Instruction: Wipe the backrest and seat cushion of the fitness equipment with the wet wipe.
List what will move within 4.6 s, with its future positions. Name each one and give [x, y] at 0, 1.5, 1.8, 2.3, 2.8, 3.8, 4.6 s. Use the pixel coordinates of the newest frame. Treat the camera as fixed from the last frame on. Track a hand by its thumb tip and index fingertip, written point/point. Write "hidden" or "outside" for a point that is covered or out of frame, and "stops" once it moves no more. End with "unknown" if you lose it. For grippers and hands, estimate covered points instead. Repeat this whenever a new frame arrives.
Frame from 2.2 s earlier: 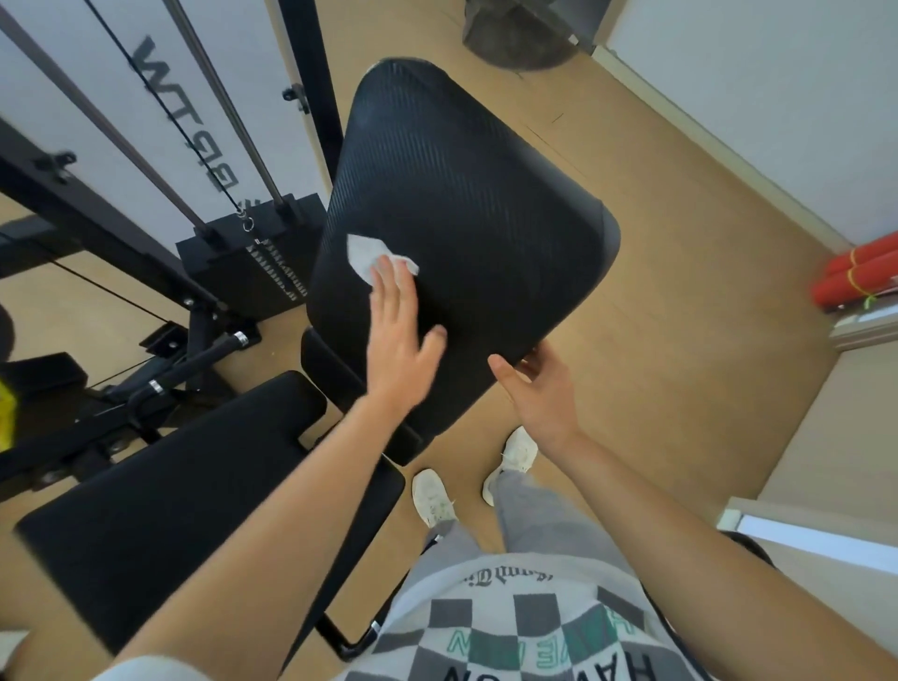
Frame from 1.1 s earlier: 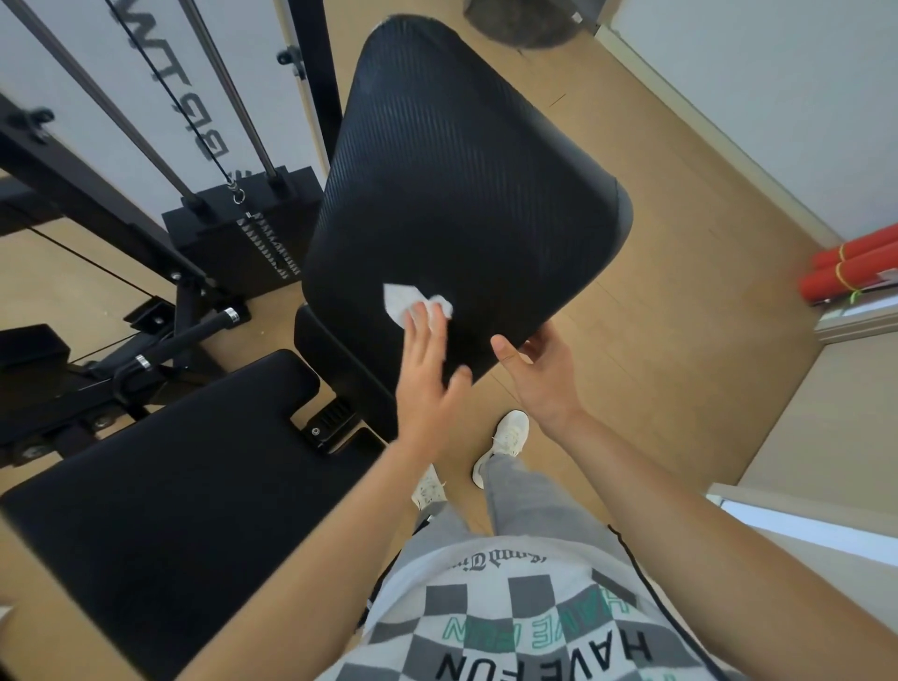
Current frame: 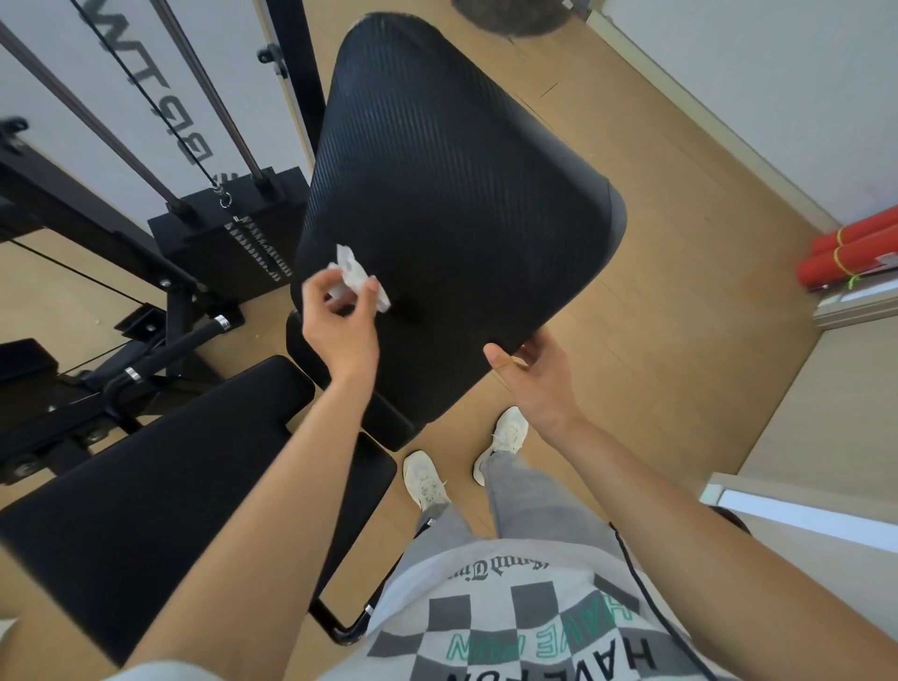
white wet wipe: [358, 279] [409, 356] [397, 355] [409, 376] [326, 330] [378, 376] [343, 352]
left hand: [370, 280]/[345, 272] [425, 363]/[404, 343] [410, 358]/[392, 343] [417, 374]/[401, 363] [332, 325]/[328, 322] [378, 376]/[370, 367] [342, 354]/[337, 344]
right hand: [487, 342]/[505, 317] [485, 344]/[504, 318] [481, 350]/[508, 326] [457, 384]/[477, 356] [444, 387]/[463, 366] stops

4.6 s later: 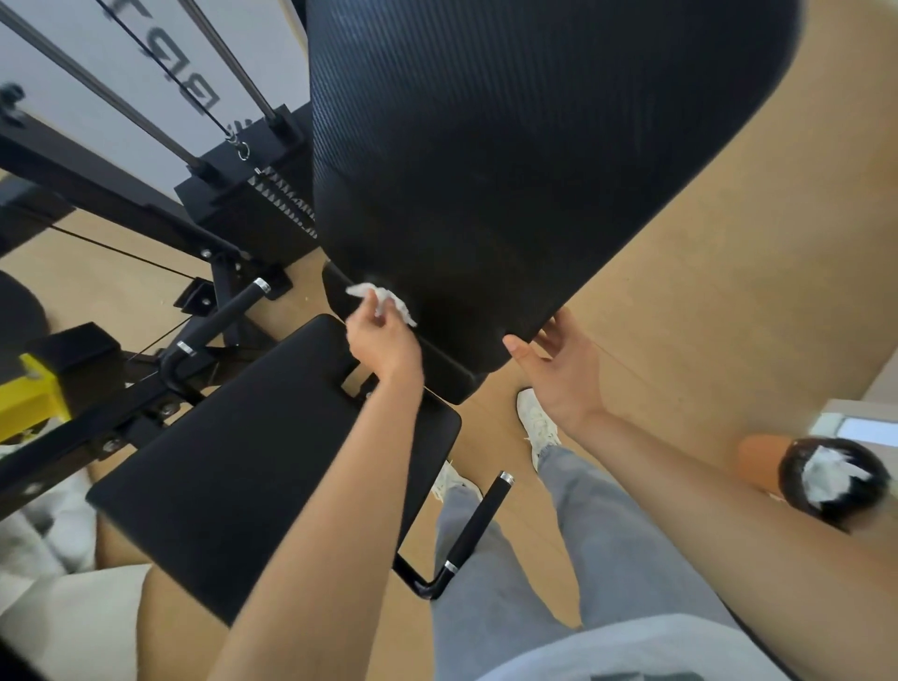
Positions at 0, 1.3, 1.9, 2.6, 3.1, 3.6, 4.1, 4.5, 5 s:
white wet wipe: [384, 300] [445, 377] [454, 381] [379, 325] [368, 310] [421, 366] [372, 338] [356, 337] [374, 346]
left hand: [384, 302]/[377, 292] [450, 381]/[441, 372] [460, 389]/[453, 383] [390, 332]/[378, 320] [374, 316]/[362, 306] [431, 368]/[423, 361] [382, 340]/[375, 331] [373, 343]/[372, 330] [389, 352]/[377, 342]
right hand: [506, 336]/[529, 301] [464, 390]/[482, 361] [466, 390]/[481, 365] [469, 387]/[486, 372] [464, 388]/[482, 378] [463, 388]/[473, 380] [463, 388]/[485, 368] stops

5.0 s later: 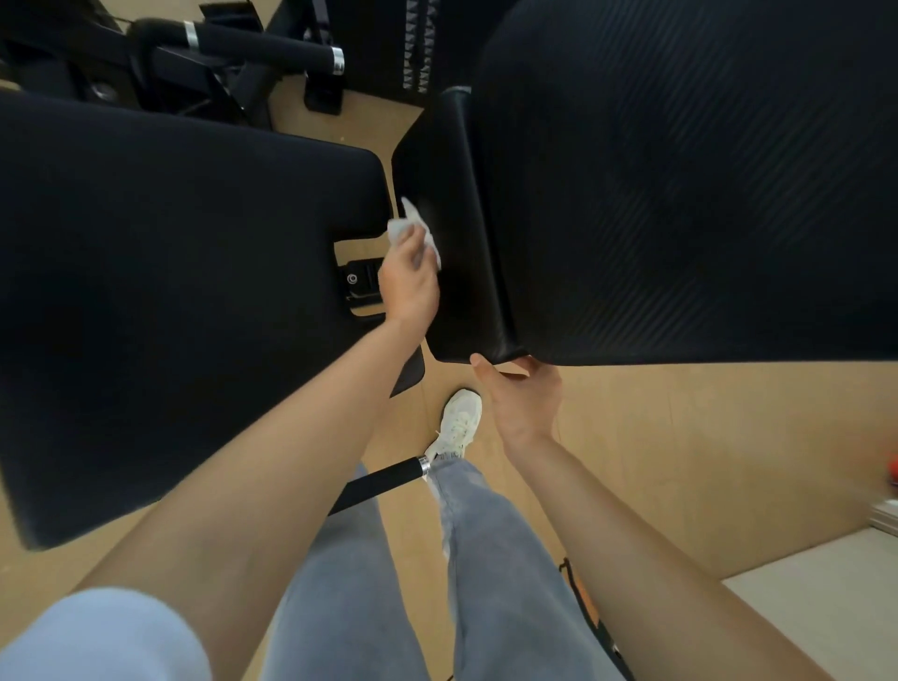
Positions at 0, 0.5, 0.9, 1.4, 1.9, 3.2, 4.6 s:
white wet wipe: [414, 232] [422, 307] [410, 199] [463, 191] [464, 248] [393, 421] [397, 481]
left hand: [425, 250]/[418, 231] [424, 309]/[412, 296] [411, 215]/[400, 186] [477, 229]/[472, 194] [478, 280]/[472, 247] [358, 387]/[402, 401] [398, 493]/[402, 480]
right hand: [476, 354]/[501, 355] [475, 355]/[500, 354] [477, 360]/[494, 366] [473, 358]/[497, 360] [473, 358]/[498, 356] [405, 413]/[407, 389] [406, 471]/[400, 484]

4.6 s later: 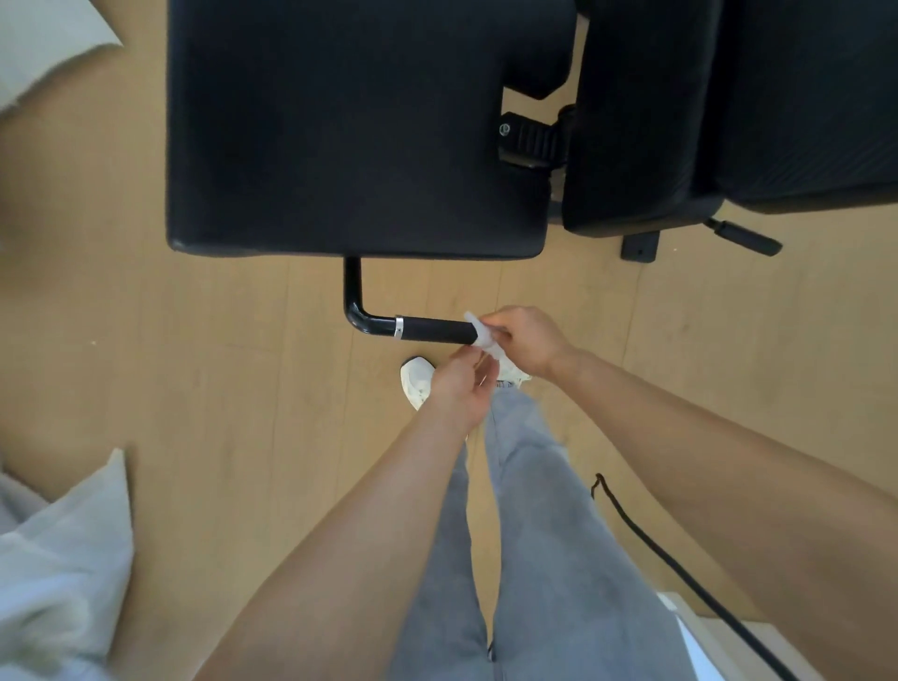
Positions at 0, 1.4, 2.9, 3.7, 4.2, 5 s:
white wet wipe: [485, 338] [444, 335] [502, 126] outside outside outside
left hand: [484, 349]/[490, 340] [400, 330]/[400, 332] [434, 134]/[438, 128] outside outside outside
right hand: [498, 331]/[486, 343] [448, 341]/[449, 337] [480, 135]/[490, 97] outside outside outside

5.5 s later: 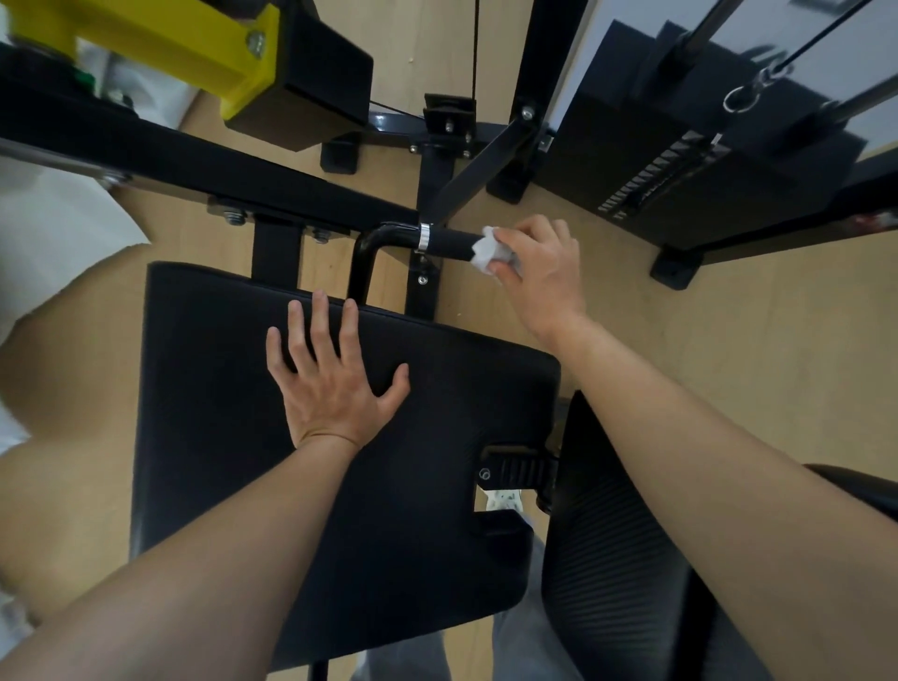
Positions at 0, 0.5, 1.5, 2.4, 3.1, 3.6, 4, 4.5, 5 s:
white wet wipe: [490, 251] [452, 243] [525, 267] [467, 241] [474, 244] [477, 246] [480, 248] [540, 297] [441, 398]
left hand: [396, 365]/[336, 302] [396, 363]/[337, 302] [396, 364]/[336, 302] [396, 362]/[335, 301] [396, 363]/[335, 301] [396, 362]/[335, 301] [396, 363]/[337, 302] [398, 363]/[339, 301] [360, 402]/[317, 351]
right hand: [496, 263]/[501, 231] [461, 257]/[458, 224] [541, 263]/[523, 260] [472, 245]/[456, 250] [480, 239]/[471, 249] [484, 237]/[468, 250] [489, 239]/[475, 253] [536, 304]/[548, 286] [417, 449]/[433, 391]

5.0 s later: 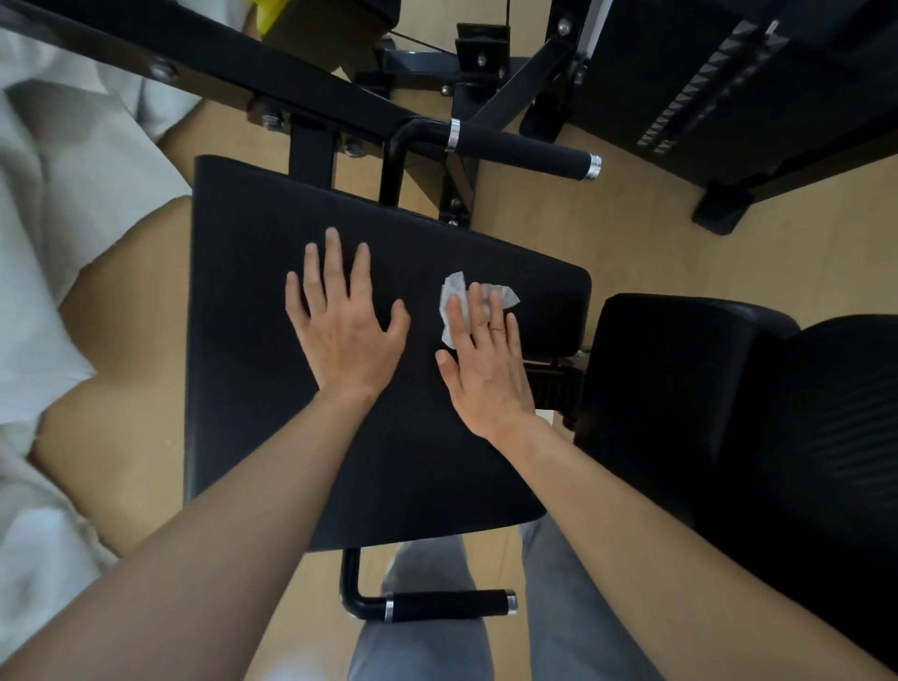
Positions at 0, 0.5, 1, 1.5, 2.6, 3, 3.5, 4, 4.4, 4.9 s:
white wet wipe: [469, 302] [524, 293] [567, 272] [533, 280] [518, 325] [503, 271] [553, 252] [572, 259] [510, 237] [387, 198]
left hand: [391, 300]/[350, 247] [378, 337]/[329, 287] stops
right hand: [445, 351]/[461, 294] [486, 334]/[521, 284] [525, 301]/[566, 263] [494, 324]/[527, 273] [485, 375]/[516, 320] [465, 314]/[493, 264] [557, 213]/[558, 237] [567, 202]/[569, 255] [510, 172]/[509, 233] [366, 132]/[379, 184]

